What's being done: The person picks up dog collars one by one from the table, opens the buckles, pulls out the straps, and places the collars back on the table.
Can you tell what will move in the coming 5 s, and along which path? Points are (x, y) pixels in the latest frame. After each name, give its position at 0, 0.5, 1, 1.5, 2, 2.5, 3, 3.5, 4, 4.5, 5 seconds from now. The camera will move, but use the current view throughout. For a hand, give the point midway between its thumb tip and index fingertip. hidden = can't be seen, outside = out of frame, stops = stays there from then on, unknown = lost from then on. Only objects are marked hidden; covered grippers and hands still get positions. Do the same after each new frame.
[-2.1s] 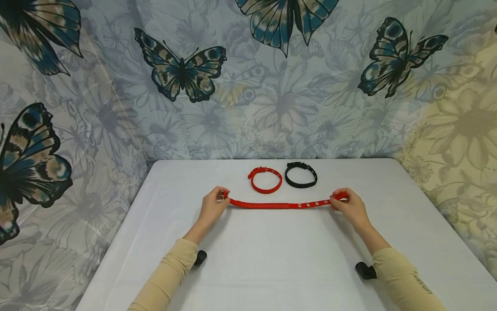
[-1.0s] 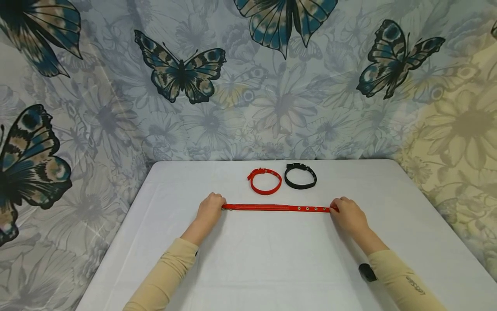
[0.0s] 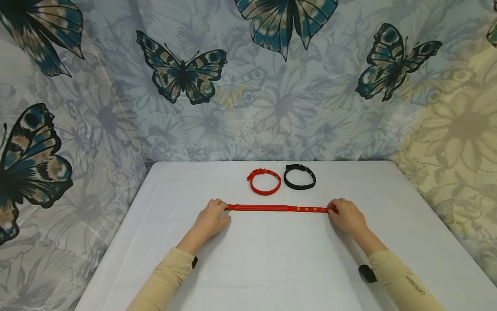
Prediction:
red dog collar: (265, 182) (265, 182) (265, 182) (265, 182) (265, 182) (265, 183) (265, 185) (267, 186) (268, 194) (267, 203) (268, 211)
left hand: (235, 213) (246, 210) (250, 196) (252, 188) (257, 186) (258, 186) (257, 186) (261, 188) (262, 199) (259, 206) (259, 214)
right hand: (337, 211) (328, 205) (309, 196) (298, 188) (291, 185) (288, 185) (287, 183) (290, 188) (289, 197) (289, 206) (290, 214)

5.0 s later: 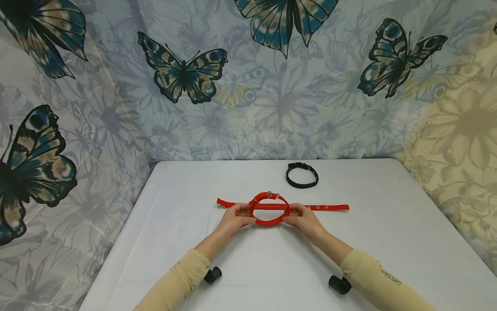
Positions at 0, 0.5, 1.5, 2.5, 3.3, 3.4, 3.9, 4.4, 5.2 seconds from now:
red dog collar: (269, 210) (270, 217) (270, 221) stops
left hand: (260, 213) (260, 222) (260, 226) (260, 225) (260, 225) (260, 224) (263, 219) stops
right hand: (292, 213) (291, 223) (294, 224) (295, 224) (295, 221) (295, 221) (295, 222) (293, 219) (292, 217)

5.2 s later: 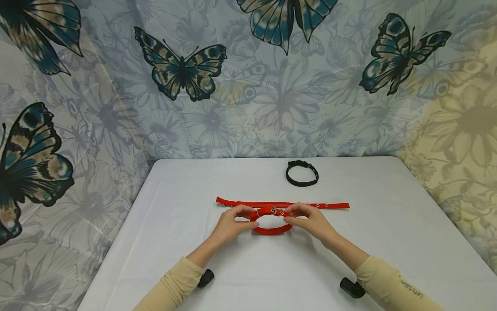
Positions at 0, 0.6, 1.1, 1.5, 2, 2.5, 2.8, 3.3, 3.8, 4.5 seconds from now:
left hand: (264, 218) (266, 217) (267, 218) (269, 217) (272, 215) stops
right hand: (292, 216) (289, 216) (286, 214) (286, 215) (286, 215) (276, 215) stops

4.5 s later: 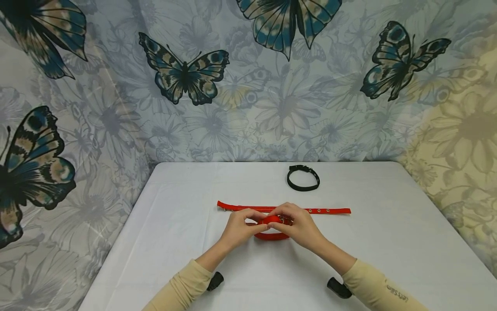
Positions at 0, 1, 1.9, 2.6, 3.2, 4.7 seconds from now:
red dog collar: (273, 227) (272, 226) (270, 235) stops
right hand: (276, 223) (276, 215) (280, 209) (282, 206) (281, 206) (288, 222)

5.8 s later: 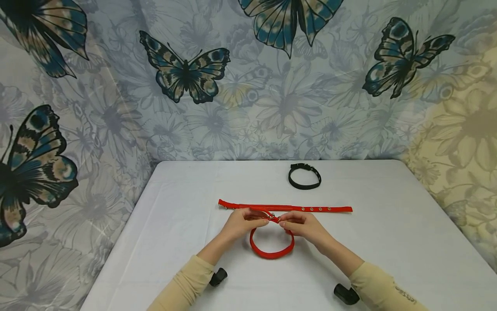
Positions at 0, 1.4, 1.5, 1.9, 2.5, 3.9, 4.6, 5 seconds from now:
red dog collar: (272, 238) (274, 239) (274, 239) (274, 240) (276, 241) (281, 238) (284, 233) (284, 233)
left hand: (274, 220) (272, 220) (272, 220) (267, 219) (270, 219) (247, 210) (237, 222) (229, 224)
right hand: (287, 223) (285, 220) (285, 221) (288, 222) (284, 219) (324, 204) (347, 220) (348, 234)

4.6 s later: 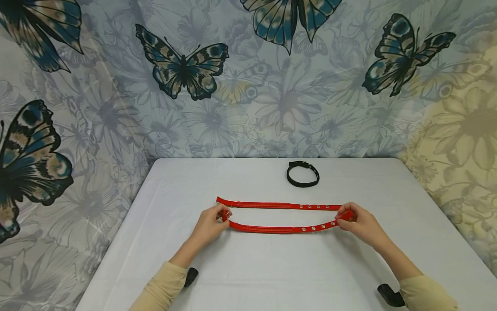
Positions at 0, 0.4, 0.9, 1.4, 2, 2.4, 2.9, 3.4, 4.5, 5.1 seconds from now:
black dog collar: (303, 174) (303, 174) (303, 174) (303, 174) (303, 174) (303, 174) (303, 174) (303, 176) (271, 192) (269, 214)
left hand: (235, 220) (228, 222) (223, 224) (232, 216) (270, 196) (287, 185) (294, 175) (295, 174) (264, 194) (258, 218)
right hand: (345, 218) (346, 232) (348, 234) (340, 226) (324, 193) (328, 182) (330, 180) (326, 179) (296, 193) (293, 217)

